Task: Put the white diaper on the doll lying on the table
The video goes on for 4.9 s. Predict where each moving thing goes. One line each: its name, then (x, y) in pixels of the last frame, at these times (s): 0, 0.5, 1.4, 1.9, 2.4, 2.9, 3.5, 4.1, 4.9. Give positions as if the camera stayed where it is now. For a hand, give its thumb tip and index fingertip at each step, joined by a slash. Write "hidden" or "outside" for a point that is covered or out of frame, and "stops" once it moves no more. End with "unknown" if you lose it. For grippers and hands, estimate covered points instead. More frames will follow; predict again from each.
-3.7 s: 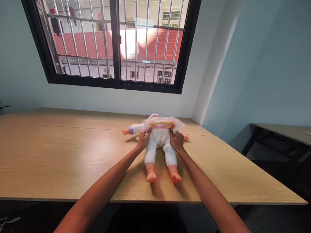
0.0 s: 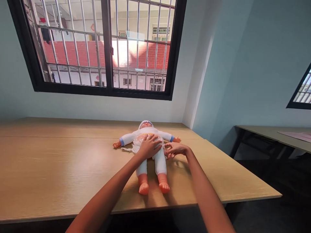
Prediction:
left hand: (161, 146)/(163, 144) (162, 145)/(163, 144) (166, 151)/(167, 146) (166, 154)/(167, 148) (166, 155)/(166, 149) (167, 155)/(167, 148) (167, 155)/(167, 149) (167, 155)/(166, 147) (167, 155)/(166, 146)
right hand: (164, 155)/(163, 151) (167, 146)/(168, 144) (169, 145)/(170, 141) (167, 140)/(169, 138) (164, 137)/(167, 132) (160, 136)/(162, 133) (164, 136)/(165, 134) (161, 137)/(160, 135) (159, 138)/(158, 133)

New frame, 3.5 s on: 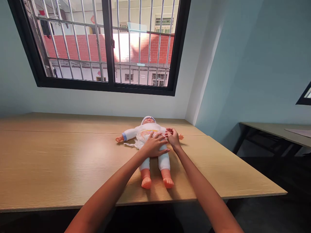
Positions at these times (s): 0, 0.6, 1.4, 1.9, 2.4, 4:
left hand: (170, 151)/(170, 145) (170, 151)/(169, 143) (170, 151)/(169, 142) (168, 146)/(165, 139) (137, 132)/(137, 135) (147, 129)/(149, 132)
right hand: (167, 132)/(167, 130) (164, 133)/(163, 131) (162, 133)/(161, 129) (169, 128)/(167, 127) (166, 130)/(164, 130) (145, 134)/(148, 133)

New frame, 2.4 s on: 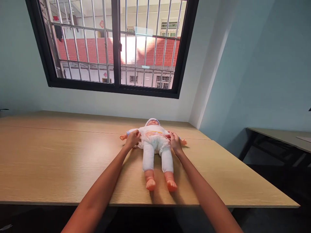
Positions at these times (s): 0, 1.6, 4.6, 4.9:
left hand: (140, 133)/(141, 137) (151, 130)/(152, 134) (152, 135)/(154, 135) (153, 136)/(153, 136)
right hand: (170, 132)/(167, 132) (149, 135)/(151, 135) (161, 135)/(160, 131) (162, 134)/(160, 132)

